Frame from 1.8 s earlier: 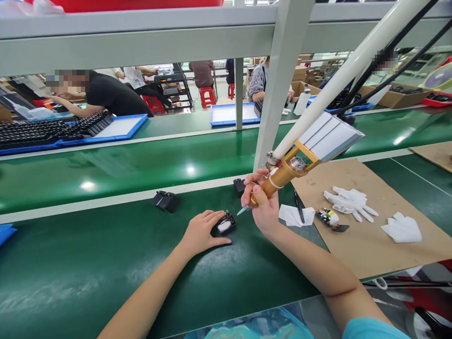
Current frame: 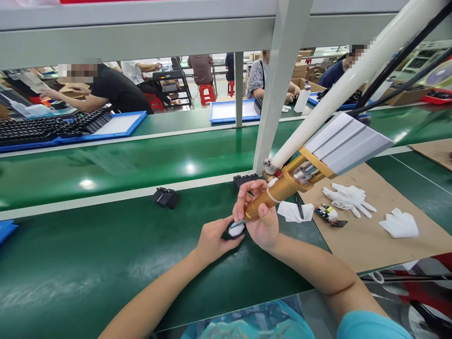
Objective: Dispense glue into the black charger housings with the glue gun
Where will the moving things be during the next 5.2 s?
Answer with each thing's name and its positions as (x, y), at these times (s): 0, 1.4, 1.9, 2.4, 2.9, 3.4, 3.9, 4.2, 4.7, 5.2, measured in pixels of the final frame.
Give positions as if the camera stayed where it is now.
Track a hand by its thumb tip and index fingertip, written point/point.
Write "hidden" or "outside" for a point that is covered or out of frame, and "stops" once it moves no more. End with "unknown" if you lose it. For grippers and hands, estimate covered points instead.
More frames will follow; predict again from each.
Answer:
gold glue gun: (284, 186) (283, 168) (283, 166) (283, 166) (284, 164) (281, 163) (277, 169) (276, 168) (280, 165) (283, 164)
black charger housing: (234, 229) hidden (215, 214) (208, 213) (194, 207) (183, 202) (173, 198) stops
black charger housing: hidden hidden hidden hidden (249, 158) (249, 158) (238, 157) (229, 166) (223, 213) (220, 216)
left hand: (240, 234)/(238, 221) (236, 226)/(238, 215) (212, 201)/(218, 199) (202, 198)/(210, 193) (190, 195)/(186, 187) (198, 193)/(193, 181) (242, 163)/(233, 151) (231, 174)/(223, 163) (222, 206)/(227, 202) (226, 223)/(228, 201)
right hand: (259, 204)/(254, 192) (258, 183)/(260, 166) (260, 181)/(263, 165) (260, 179)/(264, 164) (259, 179)/(263, 163) (259, 178)/(263, 164) (257, 181)/(259, 172) stops

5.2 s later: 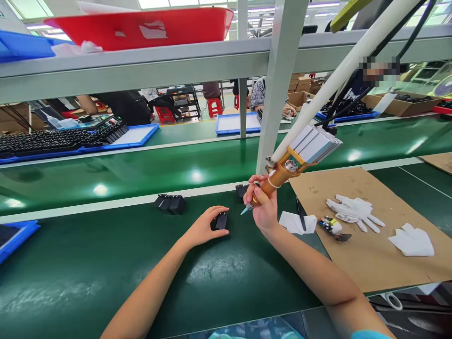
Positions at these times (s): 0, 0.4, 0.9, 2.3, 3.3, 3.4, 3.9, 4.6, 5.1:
gold glue gun: (280, 175) (279, 176) (279, 175) (275, 180) (268, 183) (270, 180) (314, 169) (297, 158) (297, 158)
black charger housing: (220, 222) (228, 220) (226, 217) (229, 220) (230, 222) (230, 223) (229, 218) (229, 216) (225, 222)
black tweezers: (301, 214) (301, 214) (301, 214) (301, 214) (301, 214) (301, 214) (301, 214) (301, 213) (279, 219)
left hand: (227, 231)/(230, 210) (219, 214)/(223, 209) (225, 215)/(228, 209) (234, 229)/(235, 214) (237, 229)/(236, 216) (235, 229)/(236, 216) (232, 228)/(233, 209) (232, 226)/(236, 221) (233, 227)/(236, 224)
right hand: (256, 188)/(260, 180) (256, 189)/(261, 180) (255, 189)/(260, 181) (257, 196)/(259, 180) (260, 195)/(262, 181) (261, 193)/(264, 178) (294, 193)/(314, 177) (300, 207)/(300, 197) (282, 219)/(278, 209)

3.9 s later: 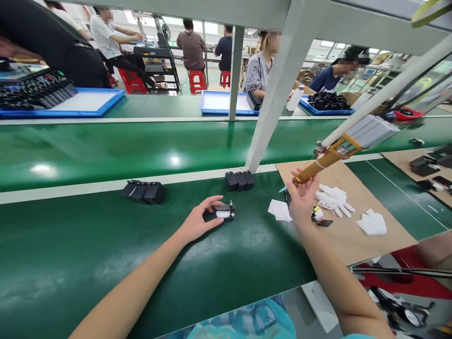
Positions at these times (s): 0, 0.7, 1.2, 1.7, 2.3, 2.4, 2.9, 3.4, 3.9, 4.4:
gold glue gun: (326, 159) (304, 142) stops
black tweezers: (288, 201) (289, 202) (278, 210) (249, 203) (249, 202) (250, 202) (252, 203) (241, 209) stops
left hand: (220, 218)/(222, 199) (222, 217)/(227, 212) (223, 218)/(227, 215) (224, 219)/(227, 215) (224, 219)/(228, 216) (224, 219)/(228, 216) (224, 219)/(229, 216) (227, 222)/(228, 211) (224, 215)/(226, 212) (214, 201)/(221, 203)
right hand: (289, 183)/(309, 167) (288, 195)/(288, 186) (277, 210)/(274, 200) (233, 212)/(231, 215) (234, 210)/(232, 213) (235, 209)/(234, 212) (238, 211)/(235, 213) (235, 214)/(231, 208) (233, 216)/(230, 212) (233, 216)/(230, 212)

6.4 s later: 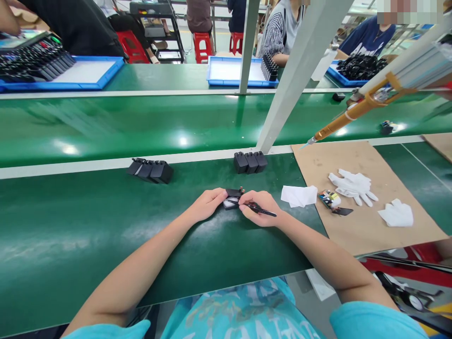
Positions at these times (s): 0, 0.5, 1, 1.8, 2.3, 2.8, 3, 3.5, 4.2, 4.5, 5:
black tweezers: (256, 208) (255, 208) (261, 205) (255, 206) (254, 206) (256, 209) (258, 207) (260, 200) (260, 200) (269, 196) (273, 178)
left hand: (228, 191)/(230, 200) (228, 193)/(234, 197) (228, 192)/(234, 196) (227, 191)/(236, 192) (228, 191)/(236, 193) (228, 191)/(236, 193) (228, 191)/(236, 193) (228, 189)/(236, 193) (228, 191)/(236, 193) (227, 189)/(236, 193) (239, 200)/(244, 187)
right hand: (242, 207)/(241, 205) (241, 209)/(239, 207) (246, 205)/(245, 204) (242, 210)/(238, 207) (241, 211)/(238, 205) (241, 213)/(240, 211) (246, 211)/(244, 210) (249, 206)/(246, 207) (250, 207)/(247, 206) (255, 202)/(254, 204) (262, 168)/(267, 187)

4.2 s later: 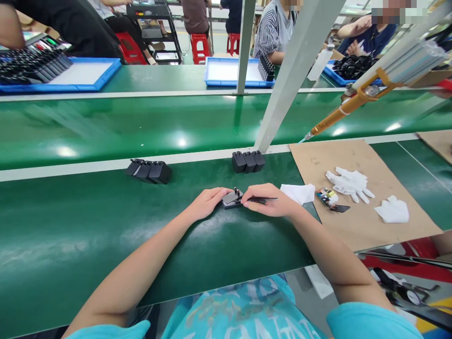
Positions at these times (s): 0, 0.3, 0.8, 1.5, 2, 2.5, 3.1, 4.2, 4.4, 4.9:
gold glue gun: (350, 104) (350, 104) (350, 104) (350, 104) (350, 104) (350, 104) (350, 104) (350, 104) (350, 108) (310, 134)
black charger housing: (232, 199) (233, 199) (232, 196) (234, 204) (225, 200) (214, 196) hidden (155, 168) stops
black charger housing: (239, 162) (239, 162) (239, 162) (239, 162) (239, 162) (239, 162) (239, 162) (237, 162) (233, 164) (221, 179)
black tweezers: (258, 199) (268, 194) (278, 176) (278, 174) (276, 175) (271, 182) (271, 188) (285, 191) stops
left hand: (227, 190)/(235, 192) (226, 188)/(235, 192) (238, 199)/(243, 186) (239, 201)/(246, 199) (242, 203)/(242, 196) (210, 181)/(220, 177) (195, 171)/(192, 163) (245, 173)/(235, 149) (239, 172)/(237, 155) (225, 170)/(231, 171)
right hand: (249, 205)/(246, 205) (253, 200)/(253, 203) (260, 167)/(265, 186) (256, 172)/(265, 187) (255, 173)/(264, 187) (251, 180)/(266, 190) (256, 180)/(268, 190) (353, 129)/(383, 107) (337, 125)/(357, 103) (285, 137)/(293, 124)

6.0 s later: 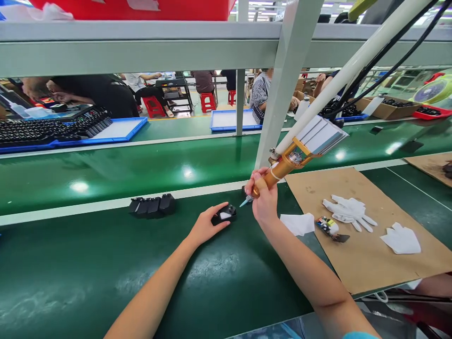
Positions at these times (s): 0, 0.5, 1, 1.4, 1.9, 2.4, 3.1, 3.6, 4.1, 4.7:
gold glue gun: (282, 167) (280, 170) (277, 172) (278, 172) (276, 174) (274, 182) (276, 176) (278, 172) stops
black charger housing: (225, 215) (229, 218) (227, 217) (225, 216) (227, 217) (232, 221) (226, 216) (228, 216) (230, 218) (223, 216)
left hand: (228, 222)/(227, 203) (225, 212)/(229, 207) (232, 222)/(230, 209) (230, 221)/(227, 208) (232, 222)/(230, 207) (238, 227)/(235, 211) (231, 222)/(230, 209) (229, 208)/(234, 204) (235, 218)/(237, 212) (224, 206)/(223, 202)
right hand: (255, 174)/(259, 175) (252, 176)/(255, 176) (257, 182)/(257, 176) (260, 181)/(255, 181) (263, 185)/(257, 174) (261, 196)/(250, 188) (285, 183)/(255, 175) (275, 172)/(257, 171) (269, 173)/(258, 171) (269, 172)/(259, 170)

